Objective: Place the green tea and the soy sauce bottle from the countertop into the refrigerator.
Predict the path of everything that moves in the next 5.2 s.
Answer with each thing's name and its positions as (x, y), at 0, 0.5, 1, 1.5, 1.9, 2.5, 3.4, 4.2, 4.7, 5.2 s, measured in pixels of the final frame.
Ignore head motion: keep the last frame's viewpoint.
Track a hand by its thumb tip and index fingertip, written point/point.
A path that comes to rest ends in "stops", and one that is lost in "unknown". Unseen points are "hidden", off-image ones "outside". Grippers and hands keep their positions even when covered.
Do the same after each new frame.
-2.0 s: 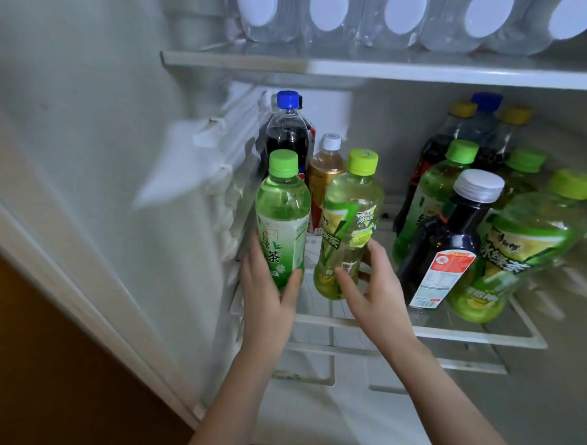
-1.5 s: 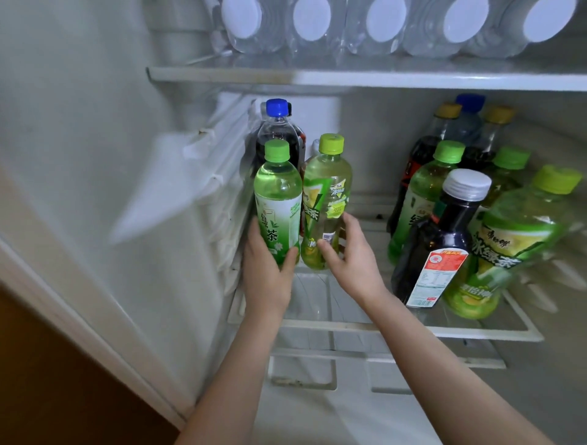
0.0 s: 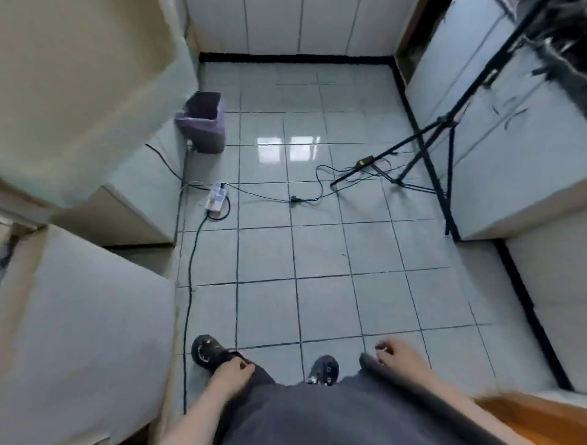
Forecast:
left hand: (251, 363)/(248, 369) (370, 321)/(369, 325) (530, 273)/(517, 271) (584, 283)/(574, 283) outside outside outside outside outside outside
right hand: (376, 355)/(373, 352) (482, 410)/(480, 414) outside/(583, 404) outside outside outside outside outside outside outside

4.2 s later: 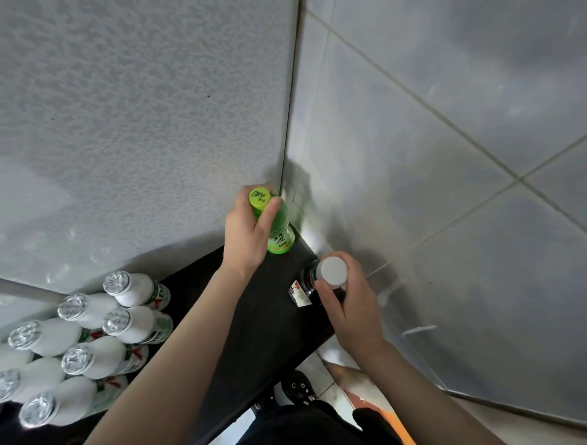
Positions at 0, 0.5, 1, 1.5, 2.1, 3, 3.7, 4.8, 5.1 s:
green tea bottle with lime cap and black characters: (272, 223) (210, 351) outside outside hidden hidden hidden hidden hidden
soy sauce bottle with teal neck band: (314, 281) (305, 274) (206, 382) outside hidden hidden hidden hidden hidden
left hand: (274, 197)/(270, 193) (163, 300)/(176, 293) outside outside unknown
right hand: (317, 278)/(324, 255) (299, 259)/(306, 249) (180, 384)/(181, 362) outside unknown

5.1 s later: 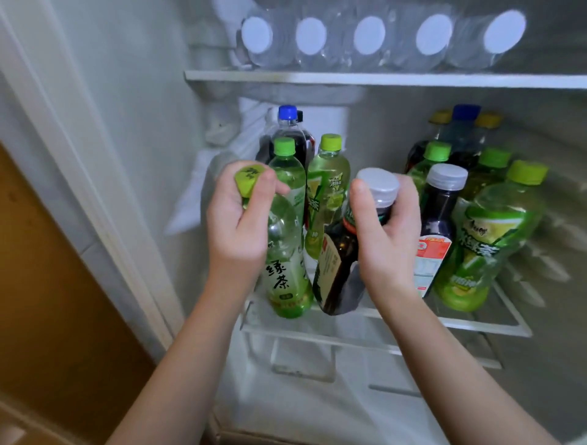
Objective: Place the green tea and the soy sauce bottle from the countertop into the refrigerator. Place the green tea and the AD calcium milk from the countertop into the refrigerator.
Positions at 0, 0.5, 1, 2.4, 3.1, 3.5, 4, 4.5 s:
green tea bottle with lime cap and black characters: (278, 248) (285, 233) (287, 228) (281, 219) hidden hidden hidden hidden
soy sauce bottle with teal neck band: (350, 248) (331, 236) (334, 234) (324, 232) hidden hidden hidden hidden
left hand: (268, 168)/(274, 170) (279, 155)/(281, 150) (297, 247)/(270, 215) (358, 390)/(349, 362) outside unknown
right hand: (360, 184)/(365, 188) (320, 177)/(333, 181) (332, 252)/(334, 234) outside unknown

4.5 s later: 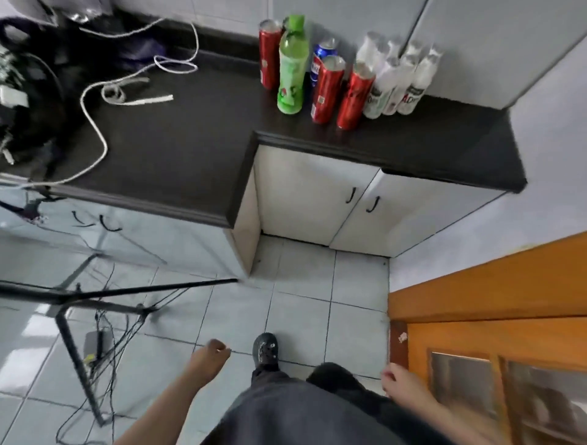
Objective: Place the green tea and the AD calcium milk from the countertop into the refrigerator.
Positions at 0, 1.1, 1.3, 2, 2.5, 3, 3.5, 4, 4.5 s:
bright green bottle with coconut picture label: (293, 67) (293, 67) (293, 67) (290, 80) (290, 78) (286, 93) (288, 157) (270, 273) outside
white AD calcium milk bottle: (380, 90) (380, 90) (380, 90) (384, 91) (388, 95) (407, 74) (362, 85) (291, 190) outside
left hand: (229, 349)/(225, 353) (291, 87)/(287, 80) (299, 50)/(277, 44) (306, 40)/(297, 33) (305, 36)/(299, 26) (293, 34)/(292, 32) (290, 94)/(286, 101) (242, 238)/(230, 249) outside
right hand: (378, 373)/(378, 380) (391, 84)/(398, 73) (390, 70)/(404, 55) (386, 74)/(396, 66) (395, 76)/(398, 78) (426, 38)/(424, 40) (370, 40)/(360, 49) (267, 162)/(267, 168) outside

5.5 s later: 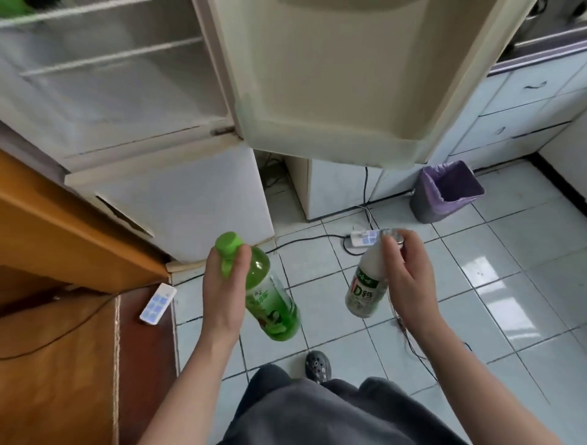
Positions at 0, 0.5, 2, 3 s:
bright green bottle with coconut picture label: (260, 288) (266, 184) (250, 149) (35, 67)
white AD calcium milk bottle: (371, 277) (356, 132) (333, 106) hidden
left hand: (242, 246)/(242, 238) (266, 149)/(251, 134) (243, 122)/(245, 123) (14, 41)/(12, 32)
right hand: (384, 237)/(380, 243) (376, 113)/(376, 115) (347, 83)/(352, 75) (129, 50)/(105, 35)

